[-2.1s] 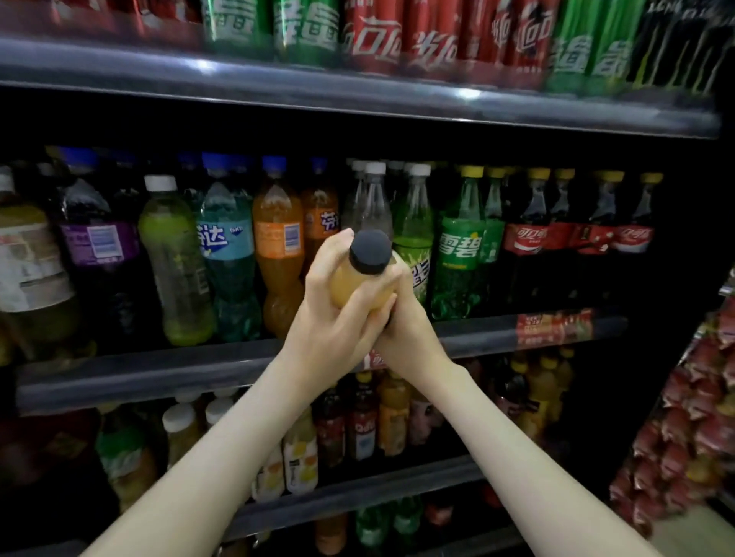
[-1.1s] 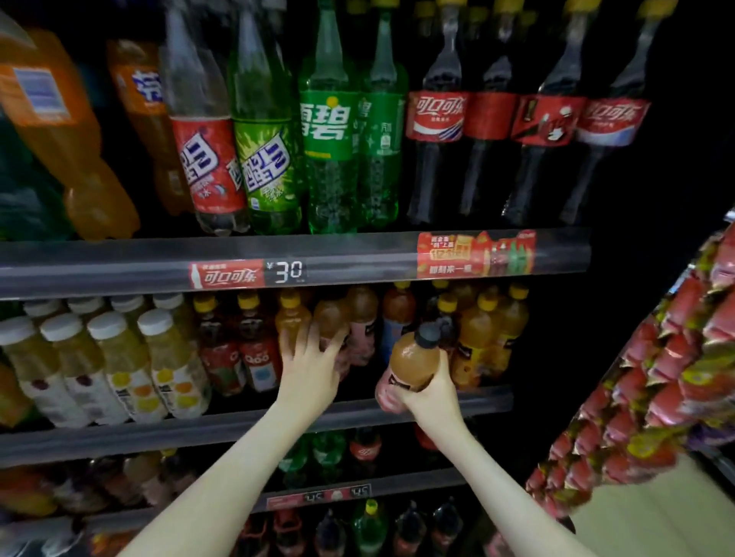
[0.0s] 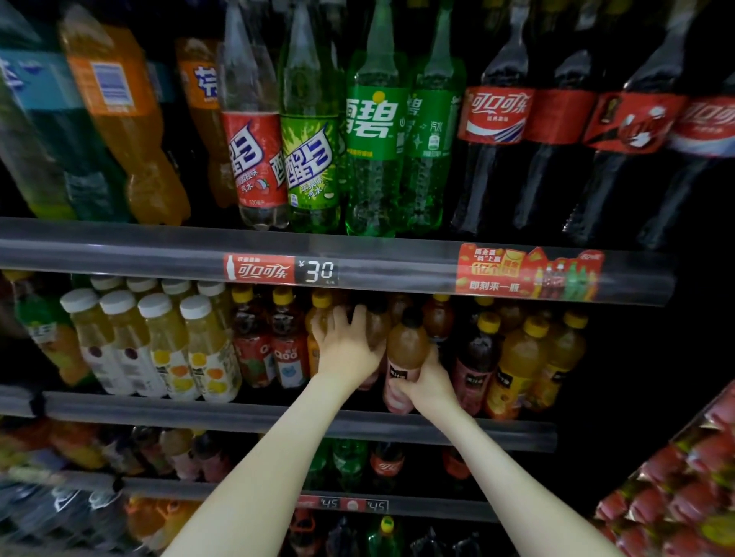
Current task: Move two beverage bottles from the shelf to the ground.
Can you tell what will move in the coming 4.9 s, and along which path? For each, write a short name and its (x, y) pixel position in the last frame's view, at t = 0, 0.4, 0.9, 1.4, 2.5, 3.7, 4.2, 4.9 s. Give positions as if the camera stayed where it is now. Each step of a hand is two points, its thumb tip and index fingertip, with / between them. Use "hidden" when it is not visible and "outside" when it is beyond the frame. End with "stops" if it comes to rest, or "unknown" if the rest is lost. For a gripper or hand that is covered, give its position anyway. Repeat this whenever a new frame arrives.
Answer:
left hand: (382, 345)/(360, 314) (388, 362)/(371, 314) (371, 373)/(347, 322) (281, 398)/(301, 340) (223, 378)/(240, 333) outside outside outside
right hand: (393, 377)/(418, 344) (396, 380)/(435, 329) (391, 372)/(425, 325) (313, 353)/(302, 303) (325, 362)/(315, 306) outside outside outside

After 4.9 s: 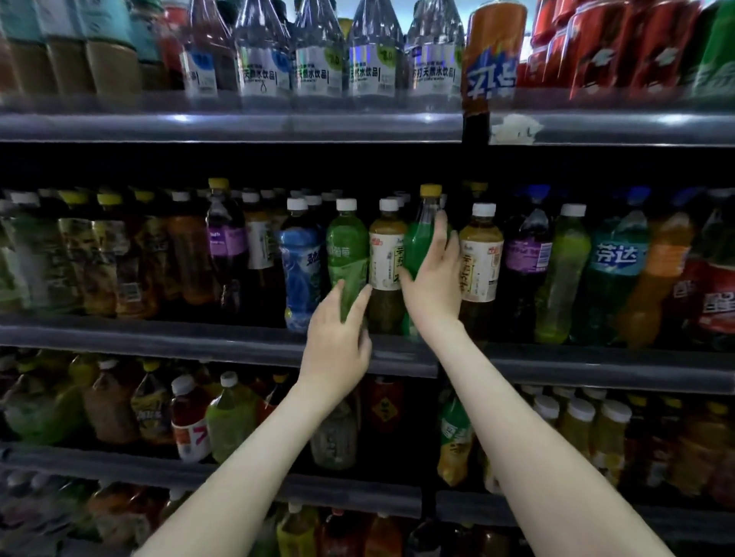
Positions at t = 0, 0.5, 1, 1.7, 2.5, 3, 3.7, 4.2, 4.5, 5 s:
green Sprite bottle with yellow cap: (423, 262) (416, 289) (436, 425) (426, 439) (430, 427) (426, 430) (426, 430) (426, 430) (426, 430) hidden
wide tea bottle with green label and white cap: (335, 436) (335, 436) (335, 436) (335, 436) (335, 436) (332, 422) (324, 458) (334, 526) outside outside
left hand: (361, 334)/(363, 287) (405, 335)/(383, 269) (424, 468)/(405, 404) (345, 487)/(350, 426) (334, 452)/(333, 403) (278, 436)/(274, 398) (316, 468)/(310, 416) outside/(319, 473) outside outside
right hand: (401, 265)/(444, 211) (385, 305)/(431, 257) (398, 440)/(432, 404) (407, 439)/(434, 423) (389, 465)/(408, 422) (318, 423)/(324, 388) (298, 450)/(311, 426) (313, 490)/(325, 481) outside outside

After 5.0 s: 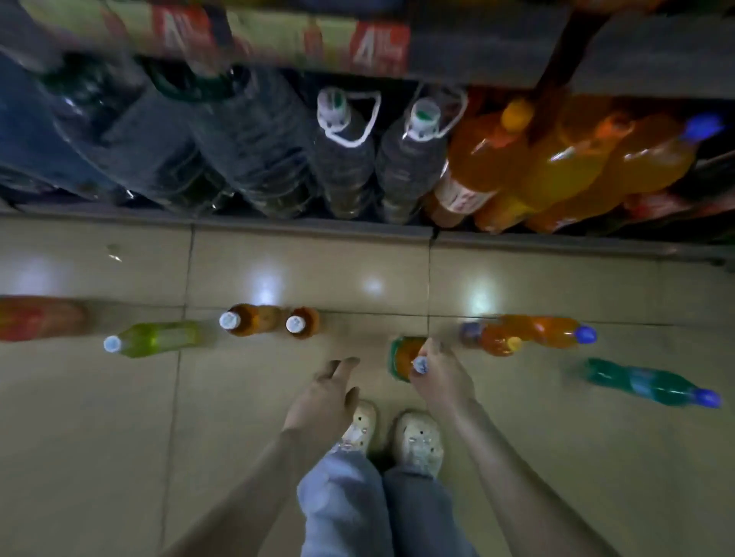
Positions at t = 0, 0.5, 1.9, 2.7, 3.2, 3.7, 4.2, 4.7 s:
wide tea bottle with green label and white cap: (409, 359) (386, 336) hidden hidden hidden hidden hidden hidden
left hand: (354, 384)/(355, 353) (302, 388)/(305, 357) unknown
right hand: (419, 367)/(423, 356) (373, 357)/(385, 319) unknown

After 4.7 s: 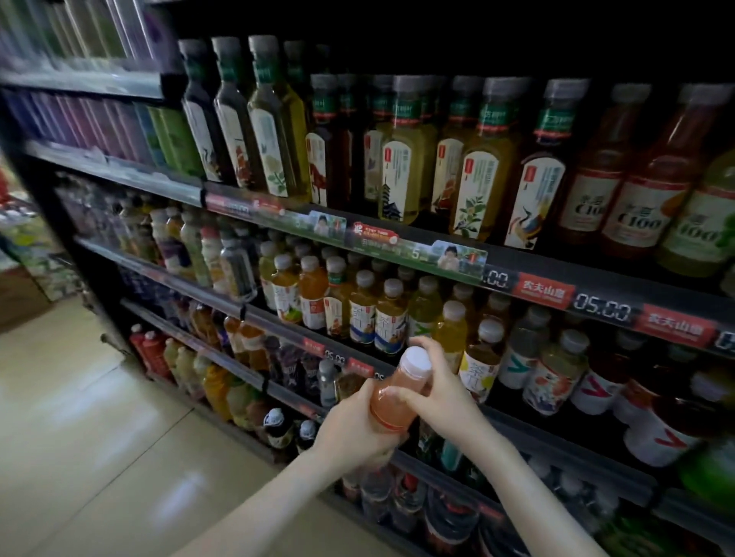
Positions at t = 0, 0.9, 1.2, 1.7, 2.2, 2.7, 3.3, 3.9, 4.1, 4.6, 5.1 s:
pink-orange C100 bottle with white cap: (399, 394) (427, 356) (464, 385) (518, 429) (514, 457) (508, 550) outside outside stops
amber tea bottle with white and yellow label: (481, 362) (481, 362) (481, 362) (475, 372) (467, 385) (449, 508) outside outside stops
left hand: (408, 434)/(389, 397) (395, 329)/(409, 302) (454, 344)/(478, 310) (501, 356)/(496, 334) (485, 372)/(470, 348) (474, 489)/(460, 462) outside/(431, 554) outside outside (502, 478)/(513, 473) (509, 385)/(506, 358)
right hand: (386, 387)/(405, 336) (417, 337)/(434, 316) (455, 363)/(475, 348) (514, 403)/(540, 386) (511, 437)/(533, 436) (508, 534)/(534, 529) outside outside outside (509, 471)/(513, 467) (554, 380)/(600, 342)

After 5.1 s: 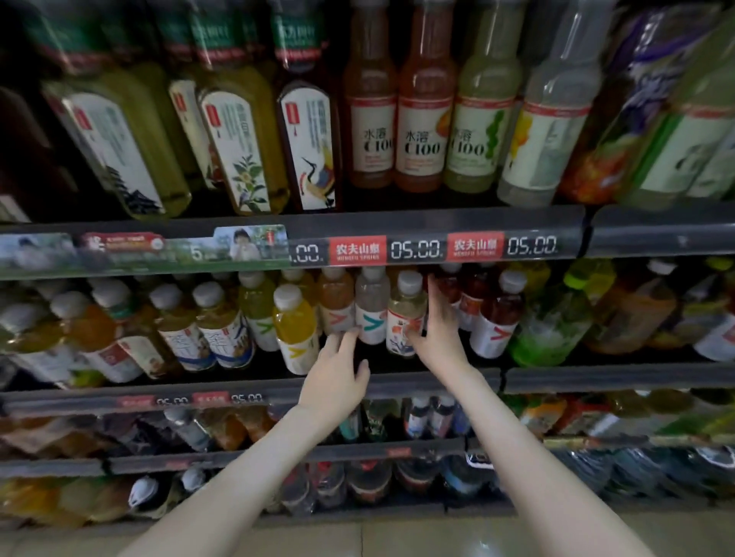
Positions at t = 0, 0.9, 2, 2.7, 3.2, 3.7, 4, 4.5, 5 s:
pale tea bottle with grapefruit-pattern label: (405, 315) (371, 334) (242, 374) outside outside (49, 407) (80, 379) (88, 371) (103, 362)
orange drink bottle with white cap and white label: (98, 338) (98, 338) (98, 338) (98, 338) (98, 338) (98, 338) (98, 338) (84, 353) (19, 378)
left hand: (366, 354)/(356, 326) (282, 353)/(281, 324) (179, 381)/(177, 337) outside outside/(51, 529) outside/(6, 371) (55, 357)/(57, 305) (62, 329)/(58, 296) outside
right hand: (404, 326)/(429, 275) (362, 352)/(371, 307) (220, 355)/(258, 326) outside/(59, 487) outside/(21, 523) (7, 409)/(61, 370) (43, 381)/(88, 345) (55, 372)/(99, 337) (67, 369)/(119, 336)

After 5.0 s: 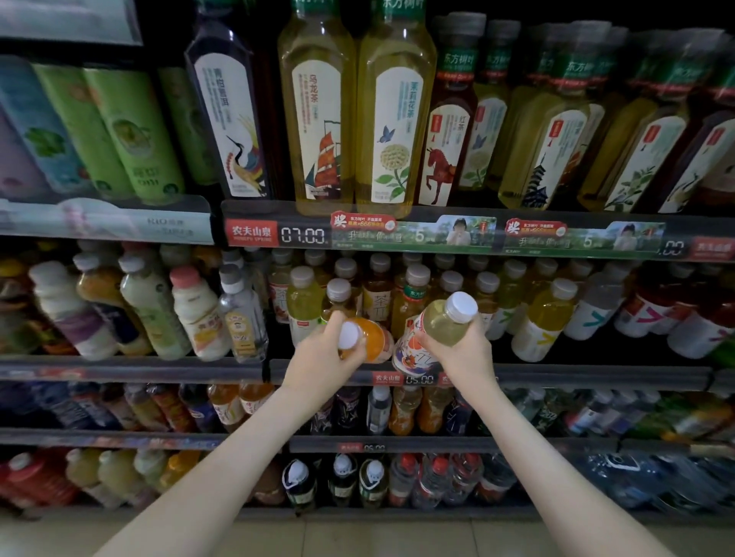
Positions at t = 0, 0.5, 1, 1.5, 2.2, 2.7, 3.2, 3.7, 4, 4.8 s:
pale tea bottle with grapefruit-pattern label: (432, 333) (388, 323) (376, 324) (385, 335) (396, 324) (369, 322) (316, 324) (259, 320) (264, 316) (262, 313)
orange drink bottle with white cap and white label: (367, 341) (297, 355) (297, 362) (316, 375) (318, 414) (282, 379) (259, 373) (210, 385) (208, 384) (226, 380)
yellow-green tea bottle with white cap: (304, 306) (304, 306) (304, 306) (304, 306) (304, 306) (304, 306) (304, 306) (304, 306) (316, 289) (307, 316)
amber tea bottle with white and lime-green label: (338, 304) (338, 304) (338, 304) (338, 304) (338, 304) (338, 304) (338, 304) (338, 304) (338, 304) (337, 329)
left hand: (362, 337)/(345, 329) (290, 321)/(269, 332) (297, 328)/(279, 334) (323, 344)/(307, 345) (320, 374)/(302, 380) (288, 343)/(269, 346) (261, 341)/(245, 346) (212, 351)/(196, 355) (210, 351)/(193, 356) (225, 344)/(208, 349)
right hand: (419, 335)/(448, 311) (374, 334)/(403, 303) (362, 333)/(389, 301) (370, 352)/(396, 313) (375, 340)/(390, 310) (355, 336)/(371, 317) (306, 344)/(331, 300) (248, 330)/(266, 293) (255, 326)/(279, 294) (283, 293)/(294, 260)

